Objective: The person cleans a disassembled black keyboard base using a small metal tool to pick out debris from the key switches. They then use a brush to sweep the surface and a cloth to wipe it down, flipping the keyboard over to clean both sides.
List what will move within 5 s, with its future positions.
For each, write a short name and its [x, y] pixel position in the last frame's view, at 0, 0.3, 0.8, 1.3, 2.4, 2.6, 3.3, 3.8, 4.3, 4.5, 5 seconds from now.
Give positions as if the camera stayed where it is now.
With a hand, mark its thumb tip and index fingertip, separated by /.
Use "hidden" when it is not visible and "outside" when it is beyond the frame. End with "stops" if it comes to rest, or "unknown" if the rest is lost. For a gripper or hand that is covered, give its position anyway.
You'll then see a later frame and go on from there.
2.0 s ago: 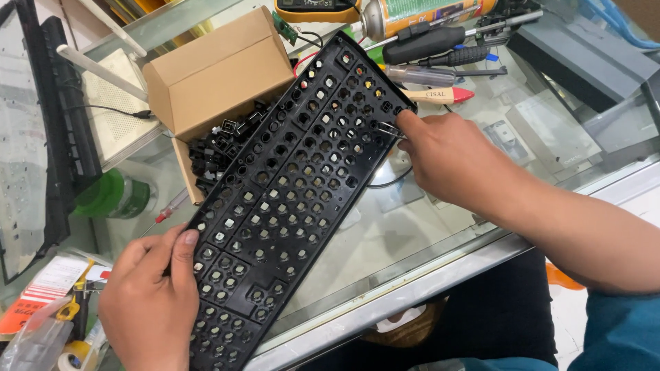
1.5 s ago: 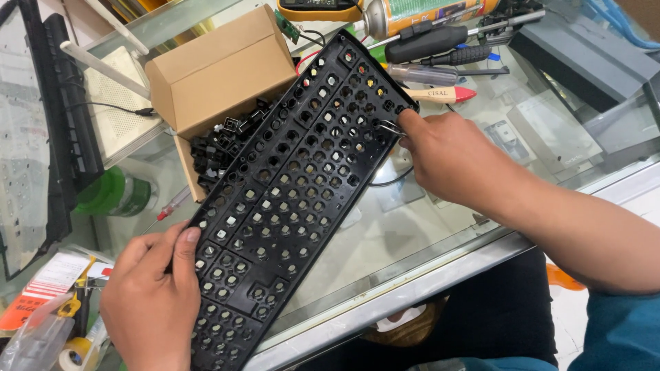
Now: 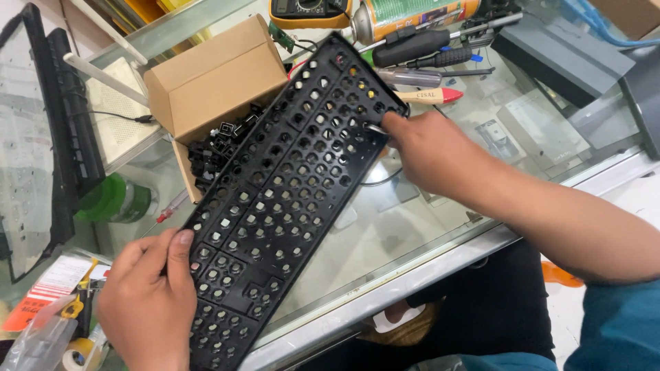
black keyboard frame: [282, 203] [278, 205] [275, 204] [274, 204] [276, 204] [276, 203] [275, 204] [275, 204] [278, 201] [252, 170] [170, 150]
metal tweezers: [381, 130] [401, 110] [392, 112] [392, 113] [392, 114] [391, 114] [391, 114] [383, 112] [411, 53] [439, 38] [357, 126]
left hand: [178, 233]/[180, 234] [179, 232]/[179, 231] [177, 230]/[179, 232] [177, 232]/[178, 232] [179, 233]/[178, 231] [179, 232]/[180, 230] [178, 234]/[180, 232] [179, 233]/[178, 235] [167, 237]/[169, 233] [124, 238]/[129, 236] [77, 233]/[89, 295]
right hand: [408, 144]/[397, 140] [406, 121]/[418, 111] [404, 126]/[414, 122] [403, 124]/[410, 123] [409, 127]/[411, 120] [404, 126]/[408, 124] [403, 126]/[411, 129] [435, 136]/[412, 138] [418, 73]/[417, 62] [420, 41]/[422, 56] [366, 133]/[355, 109]

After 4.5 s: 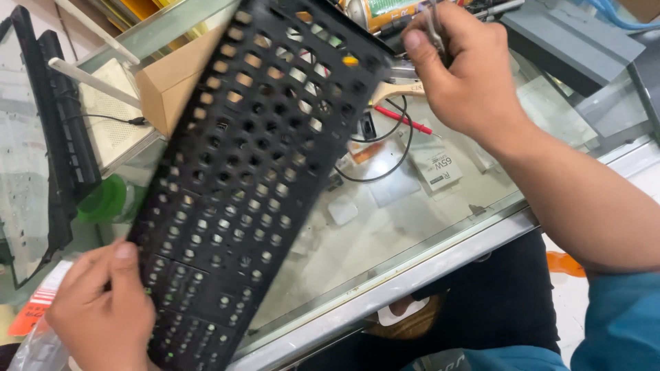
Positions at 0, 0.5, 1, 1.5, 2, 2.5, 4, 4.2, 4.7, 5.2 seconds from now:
black keyboard frame: [247, 170] [162, 153] [159, 148] [154, 149] [112, 154] [148, 136] [263, 209] [258, 218] [271, 216] [273, 221]
metal tweezers: [434, 29] [354, 122] [315, 122] [274, 122] [229, 122] [320, 140] [409, 36] [416, 101] [452, 155] [426, 164]
left hand: [121, 244]/[127, 241] [73, 241]/[87, 302] [70, 234]/[92, 283] [74, 224]/[113, 247] [52, 234]/[71, 289] [73, 228]/[90, 277] [161, 233]/[163, 224] [166, 231]/[162, 222] [171, 237]/[172, 227] [164, 247]/[158, 237]
right hand: [414, 34]/[416, 49] [362, 129]/[351, 105] [377, 129]/[357, 121] [360, 125]/[351, 112] [239, 130]/[216, 112] [327, 159]/[331, 138] [388, 41]/[399, 43] [416, 119]/[422, 79] [447, 161]/[452, 150] [427, 173]/[436, 164]

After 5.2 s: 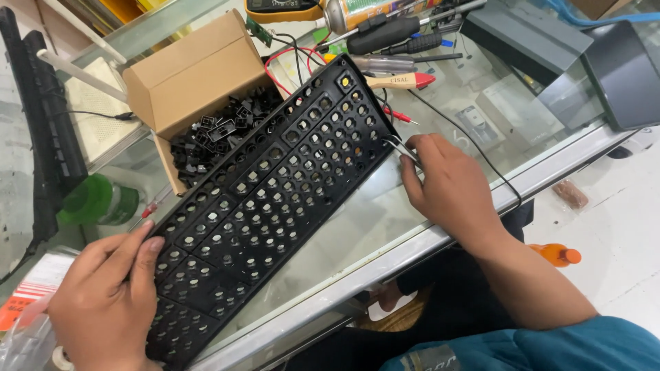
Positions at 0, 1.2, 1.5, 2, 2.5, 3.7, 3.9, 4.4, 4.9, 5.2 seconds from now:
metal tweezers: [404, 150] [402, 153] [399, 152] [395, 150] [396, 149] [394, 147] [392, 146] [402, 162] [394, 177] [393, 177]
right hand: [405, 159]/[413, 151] [406, 164]/[413, 160] [406, 163]/[417, 168] [411, 167]/[420, 175] [401, 165]/[411, 162] [400, 162]/[412, 163] [403, 162]/[417, 171] [405, 176]/[419, 179] [395, 189]/[403, 182] [393, 188]/[400, 182]

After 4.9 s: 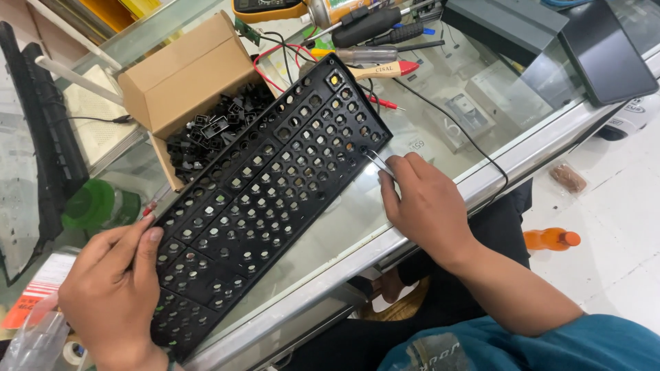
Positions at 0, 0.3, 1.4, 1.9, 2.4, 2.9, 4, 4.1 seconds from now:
metal tweezers: [382, 164] [380, 163] [364, 149] [371, 158] [371, 159] [376, 159] [370, 159] [369, 159]
left hand: [151, 223]/[148, 218] [152, 224]/[149, 218] [146, 230]/[142, 225] [145, 228]/[144, 223] [146, 231]/[142, 225] [136, 233]/[141, 230] [137, 236]/[137, 237] [138, 237]/[135, 237]

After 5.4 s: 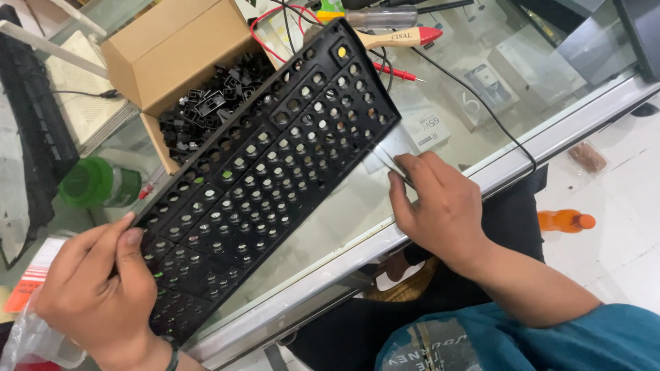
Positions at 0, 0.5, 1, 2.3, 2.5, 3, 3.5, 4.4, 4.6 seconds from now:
black keyboard frame: [259, 183] [261, 180] [261, 177] [107, 126] [105, 124] [95, 121] [117, 118] [163, 133] [162, 129]
metal tweezers: [390, 163] [374, 160] [374, 158] [322, 122] [305, 46] [264, 24] [289, 60] hidden hidden
left hand: [121, 221]/[129, 217] [123, 214]/[128, 212] [124, 216]/[130, 216] outside/[3, 231] outside/[13, 235] outside outside/[33, 235] [36, 224]/[48, 206] [37, 222]/[48, 204]
right hand: [396, 171]/[399, 162] [380, 172]/[386, 164] [381, 171]/[386, 163] [325, 133]/[327, 119] [306, 57]/[308, 38] [268, 35]/[273, 26] [301, 65]/[302, 69] [304, 53]/[297, 50] [311, 42]/[305, 41]

